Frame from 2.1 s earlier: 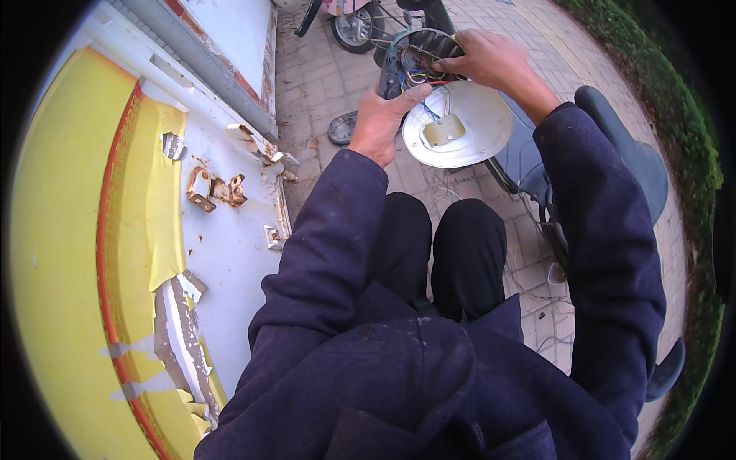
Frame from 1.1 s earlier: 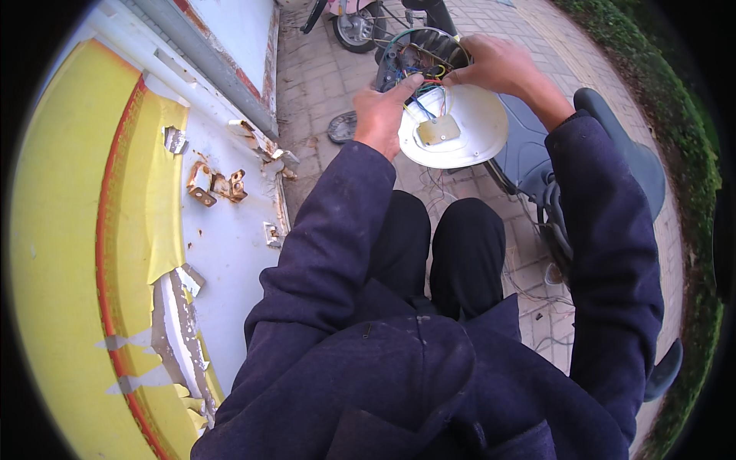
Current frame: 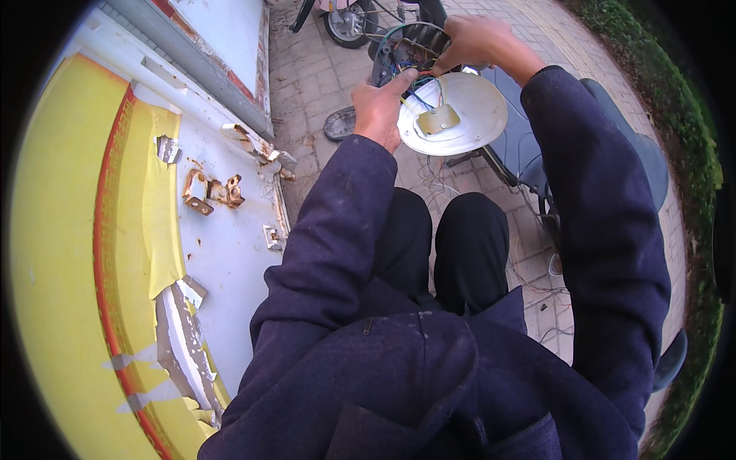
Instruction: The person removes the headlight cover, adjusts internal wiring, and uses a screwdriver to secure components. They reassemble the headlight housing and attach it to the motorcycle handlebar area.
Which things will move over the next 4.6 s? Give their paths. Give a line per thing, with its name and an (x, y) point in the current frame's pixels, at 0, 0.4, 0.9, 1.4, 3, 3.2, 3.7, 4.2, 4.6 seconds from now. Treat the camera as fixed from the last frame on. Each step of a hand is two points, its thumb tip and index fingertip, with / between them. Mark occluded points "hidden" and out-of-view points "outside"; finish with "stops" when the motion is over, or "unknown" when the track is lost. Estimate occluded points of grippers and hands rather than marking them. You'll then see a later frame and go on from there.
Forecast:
black headlight housing: (412, 53) (408, 53) (405, 52) (406, 53) (402, 48) (399, 51) (393, 53) (408, 93) (386, 44)
cream oval headlight cover: (452, 114) (453, 113) (453, 111) (451, 110) (450, 119) (447, 118) (433, 109) (438, 40) (429, 69)
green-handled screwdriver: hidden hidden hidden hidden hidden hidden hidden (523, 63) (498, 61)
bundle of colored wires: (425, 75) (425, 74) (422, 73) (423, 70) (416, 65) (413, 66) (424, 162) (430, 124) (432, 140)
left hand: (413, 73)/(407, 71) (412, 74)/(406, 71) (410, 72)/(404, 68) (408, 71)/(406, 69) (401, 57)/(404, 63) (396, 59)/(399, 66) (377, 61)/(380, 69) (386, 60)/(390, 59) (389, 50)/(402, 60)
right hand: (441, 73)/(456, 45) (438, 71)/(454, 45) (435, 71)/(447, 39) (429, 32)/(419, 14) (456, 66)/(443, 65) (461, 70)/(448, 68) (504, 117)/(473, 82) (498, 42)/(483, 42) (461, 38)/(460, 48)

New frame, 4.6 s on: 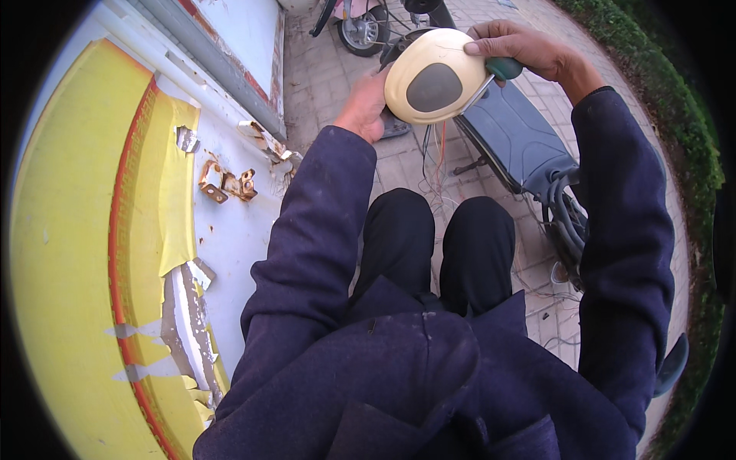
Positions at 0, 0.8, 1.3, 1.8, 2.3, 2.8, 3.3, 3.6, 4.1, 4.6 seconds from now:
black headlight housing: (397, 52) (398, 48) (401, 59) (431, 61) (455, 65) (446, 70) (437, 75) (437, 68) (437, 66) (422, 62)
cream oval headlight cover: (436, 76) (438, 71) (434, 75) (422, 72) (422, 65) (434, 67) (412, 61) (406, 61) (407, 60) (400, 58)
green-handled screwdriver: (499, 69) (492, 61) (485, 74) (475, 120) (467, 106) (469, 112) (453, 115) (443, 125) stops
bundle of colored wires: (437, 144) (446, 140) (443, 143) (442, 144) (442, 129) (455, 129) (444, 98) (432, 108) (436, 110) (426, 118)
left hand: (399, 58)/(411, 67) (390, 43)/(417, 59) (438, 83)/(416, 72) (394, 76)/(400, 71) (400, 69)/(407, 66) (416, 73)/(412, 65) (400, 67)/(399, 61) (393, 66)/(396, 63) (393, 65)/(398, 64) (380, 65)/(403, 63)
right hand: (465, 47)/(464, 56) (452, 41)/(461, 44) (449, 63)/(464, 35) (457, 94)/(452, 74) (452, 76)/(451, 64) (456, 87)/(460, 66) (444, 106)/(448, 103) (432, 117)/(433, 115) (433, 116)/(429, 113) (426, 120)/(423, 121)

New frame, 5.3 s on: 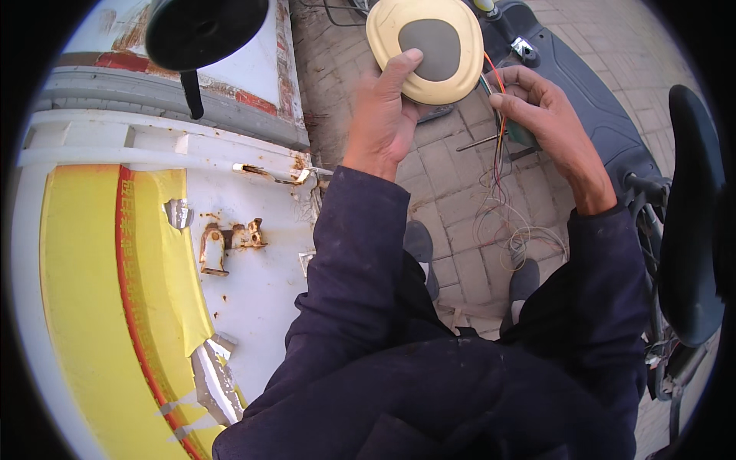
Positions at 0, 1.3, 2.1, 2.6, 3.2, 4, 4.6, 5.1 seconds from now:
black headlight housing: (432, 109) (436, 31) (462, 51) (479, 47) (459, 50) (457, 64) (457, 61) (450, 84)
cream oval headlight cover: (425, 46) (499, 72) (539, 80) (560, 78) (521, 100) (504, 144) (534, 91) (466, 27)
green-handled screwdriver: (513, 132) (559, 125) (585, 130) (578, 126) (567, 120) (564, 118) (575, 126) (554, 69)
bundle of colored wires: (499, 115) (490, 163) (509, 166) (516, 168) (475, 154) (484, 197) (491, 151) (499, 128)
left hand: (419, 54)/(412, 36) (422, 51)/(426, 37) (447, 66)/(443, 47) (455, 69)/(447, 44) (434, 75)/(415, 51) (417, 80)/(400, 50) (420, 76)/(409, 53) (423, 72)/(415, 50)
right hand: (494, 92)/(487, 85) (542, 107)/(528, 75) (583, 119)/(563, 80) (584, 108)/(555, 67) (547, 118)/(535, 93) (538, 139)/(550, 133) (580, 88)/(557, 81) (552, 22)/(528, 32)

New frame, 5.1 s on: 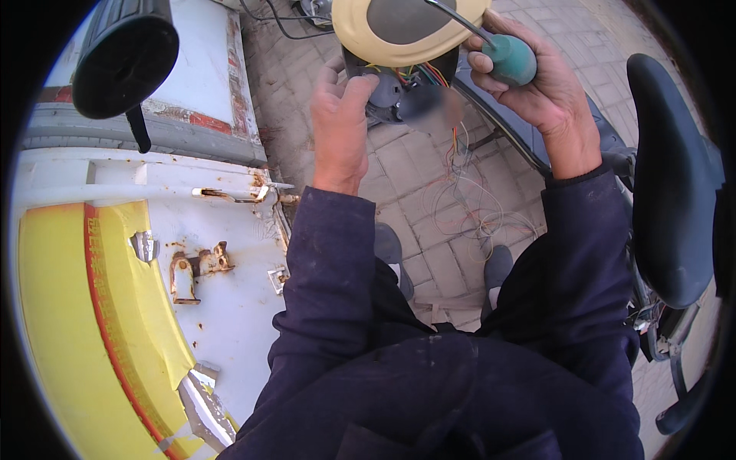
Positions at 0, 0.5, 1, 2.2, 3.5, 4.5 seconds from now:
black headlight housing: (397, 83) (410, 83) (402, 89) (385, 11) (361, 60) (371, 53)
cream oval headlight cover: (408, 23) (384, 19) (390, 24) (380, 55) (401, 170) (410, 149)
green-handled screwdriver: (503, 55) (485, 34) (490, 41) (491, 97) (498, 136) hidden
bundle of colored wires: (451, 121) (460, 109) (453, 120) (434, 136) (394, 92) (429, 84)
left hand: (368, 75)/(360, 53) (377, 63)/(367, 40) (363, 61)/(358, 43) (328, 78)/(343, 62) (337, 98)/(337, 65) (340, 88)/(315, 54)
right hand: (498, 8)/(473, 21) outside outside/(469, 2) (453, 60)/(440, 67) (461, 151)/(440, 106) (449, 100)/(457, 109)

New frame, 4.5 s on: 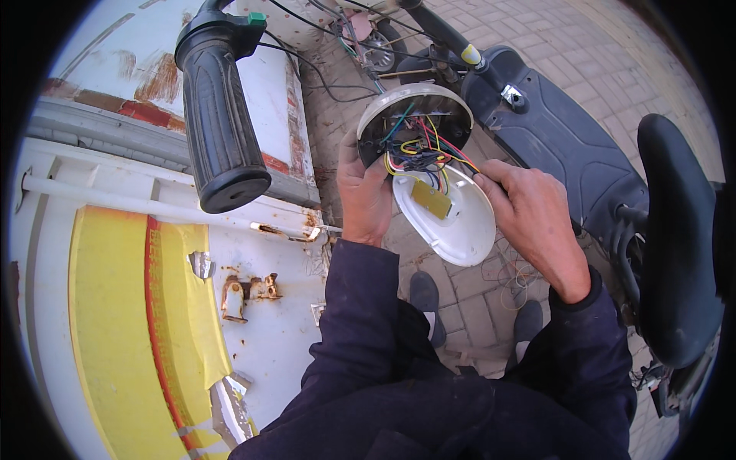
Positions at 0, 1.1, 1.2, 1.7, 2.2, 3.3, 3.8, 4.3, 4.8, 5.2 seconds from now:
black headlight housing: (414, 124) (408, 129) (408, 129) (411, 130) (409, 126) (399, 122) (387, 124) (395, 125) (390, 117) (397, 129)
cream oval headlight cover: (445, 214) (440, 224) (441, 226) (441, 229) (444, 226) (418, 225) (430, 220) (416, 226) (433, 210) (425, 216)
green-handled screwdriver: hidden (494, 237) (493, 237) (489, 239) (495, 235) (474, 249) (485, 241) (472, 251) (488, 233) (469, 226)
bundle of colored wires: (462, 159) (454, 172) (451, 169) (450, 168) (452, 166) (437, 184) (436, 167) (434, 187) (438, 152) (442, 170)
left hand: (387, 156)/(366, 121) (380, 160)/(361, 126) (380, 164)/(367, 128) (385, 163)/(376, 129) (382, 163)/(370, 129) (386, 162)/(369, 131) (367, 159)/(364, 134) (372, 160)/(370, 134) (374, 155)/(374, 132) (385, 158)/(399, 150)
right hand: (478, 175)/(486, 181) (467, 185)/(472, 197) (465, 186)/(471, 199) (457, 184)/(458, 203) (460, 180)/(461, 203) (444, 205)/(455, 221) (457, 198)/(463, 210) (442, 213)/(452, 220) (460, 187)/(454, 185) (452, 189)/(443, 172)

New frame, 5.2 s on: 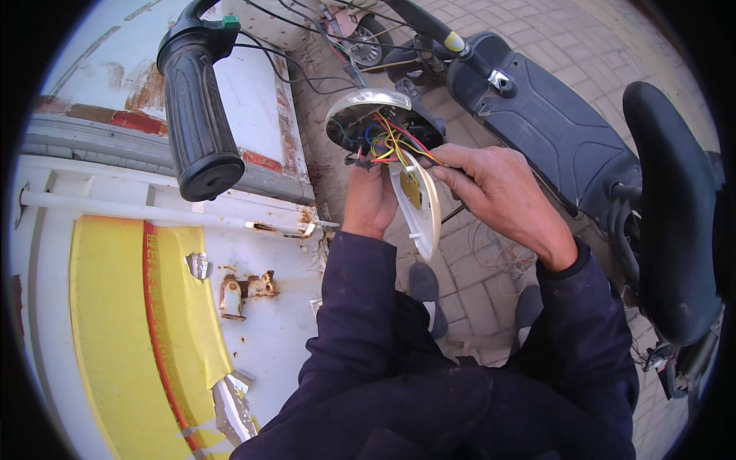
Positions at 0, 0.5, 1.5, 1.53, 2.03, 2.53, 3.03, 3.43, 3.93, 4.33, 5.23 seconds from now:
black headlight housing: (383, 120) (386, 128) (396, 160) (397, 160) (404, 153) (391, 151) (390, 154) (392, 152) (384, 163) (389, 155) (396, 152)
cream oval headlight cover: (416, 205) (418, 213) (432, 220) (433, 219) (439, 203) (411, 205) (405, 205) (408, 203) (401, 218) (408, 209) (416, 215)
green-handled screwdriver: (458, 209) (452, 216) (458, 151) (458, 148) (459, 114) hidden hidden hidden hidden hidden hidden
bundle of colored wires: (427, 155) (414, 164) (497, 262) (497, 262) (484, 254) (446, 251) (443, 252) (442, 251) (441, 255) (446, 249) (451, 257)
left hand: (374, 149)/(387, 141) (388, 149)/(398, 138) (362, 154)/(365, 131) (364, 152)/(366, 130) (375, 142)/(367, 120) (362, 145)/(354, 125) (358, 143)/(351, 125) (361, 145)/(353, 125) (355, 146)/(347, 129) (363, 146)/(354, 126) (374, 150)/(367, 126)
right hand: (438, 173)/(428, 157) (438, 184)/(429, 173) (447, 182)/(444, 173) (449, 181)/(445, 171) (420, 103)/(434, 82) (377, 113)/(385, 93) (354, 111)/(358, 92) (385, 91)/(395, 81) (386, 100)/(390, 93) (383, 110)/(394, 96) (371, 88)/(382, 81)

